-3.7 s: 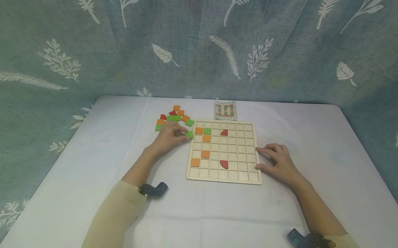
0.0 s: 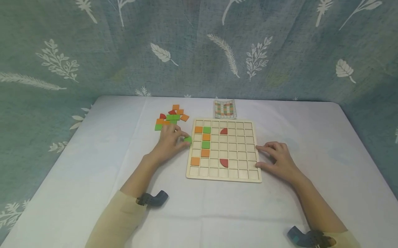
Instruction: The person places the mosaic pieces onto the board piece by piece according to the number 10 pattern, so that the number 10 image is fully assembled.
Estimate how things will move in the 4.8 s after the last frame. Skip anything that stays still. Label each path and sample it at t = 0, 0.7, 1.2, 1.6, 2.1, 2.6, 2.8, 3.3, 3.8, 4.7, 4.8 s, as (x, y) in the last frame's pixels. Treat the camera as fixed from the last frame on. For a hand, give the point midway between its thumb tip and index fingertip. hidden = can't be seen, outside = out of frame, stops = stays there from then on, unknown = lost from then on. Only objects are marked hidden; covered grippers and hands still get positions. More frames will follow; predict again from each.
green square tile: (188, 140) (201, 159) (207, 163) stops
left hand: (183, 141) (195, 159) (201, 165) (200, 163) (199, 163) (192, 156) (186, 150) (170, 136) (157, 127) (151, 127) (151, 127)

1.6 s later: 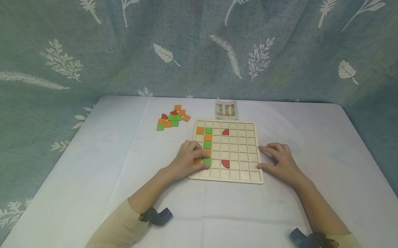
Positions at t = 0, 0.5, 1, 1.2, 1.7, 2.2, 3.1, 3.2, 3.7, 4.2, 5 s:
green square tile: (160, 127) (160, 127) (160, 127) (160, 127) (160, 127) (160, 127) (161, 127) (161, 127) (159, 132) (159, 133) (173, 136)
left hand: (202, 163) (201, 163) (194, 157) (188, 150) (172, 136) (159, 127) (152, 127) (153, 127) (152, 131) (151, 133) (165, 137)

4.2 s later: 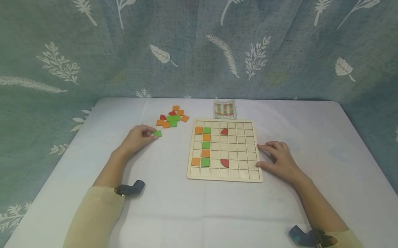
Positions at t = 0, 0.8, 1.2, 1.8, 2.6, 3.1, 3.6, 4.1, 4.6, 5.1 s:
green square tile: (157, 134) (171, 136) (184, 138) (210, 145) (235, 160) (234, 163) (227, 155) stops
left hand: (149, 134) (164, 138) (176, 139) (202, 146) (227, 161) (226, 164) (221, 155) (216, 154) (214, 150) (199, 141)

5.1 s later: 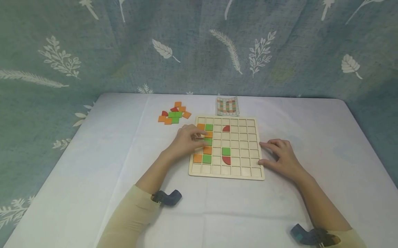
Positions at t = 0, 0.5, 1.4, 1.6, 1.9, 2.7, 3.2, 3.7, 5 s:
orange square tile: (168, 121) (168, 122) (168, 124) (169, 126) (170, 128) (193, 138) (209, 149) (217, 160) (216, 161)
left hand: (201, 138) (179, 127) (160, 123) (161, 126) (163, 128) (186, 139) (202, 150) (209, 160) (199, 150)

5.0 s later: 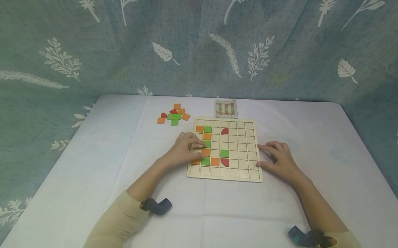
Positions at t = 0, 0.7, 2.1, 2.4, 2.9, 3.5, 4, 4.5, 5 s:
green square tile: (175, 123) (175, 123) (177, 126) (180, 126) (194, 129) (212, 133) (223, 137) stops
left hand: (198, 151) (176, 131) (169, 125) (172, 126) (186, 128) (204, 134) (215, 135) stops

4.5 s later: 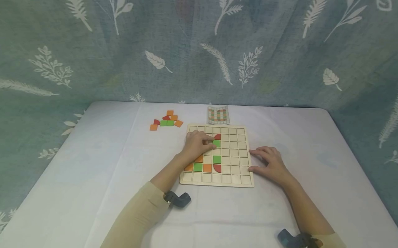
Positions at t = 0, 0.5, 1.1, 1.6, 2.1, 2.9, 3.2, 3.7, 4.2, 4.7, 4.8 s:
orange square tile: (154, 127) (154, 127) (154, 127) (154, 128) (154, 128) (157, 132) (160, 135) (169, 138) (179, 139) (197, 144) (203, 147)
left hand: (209, 142) (209, 142) (194, 133) (168, 127) (147, 125) (148, 133) (151, 135) (160, 138) (171, 140) (189, 146) (194, 149)

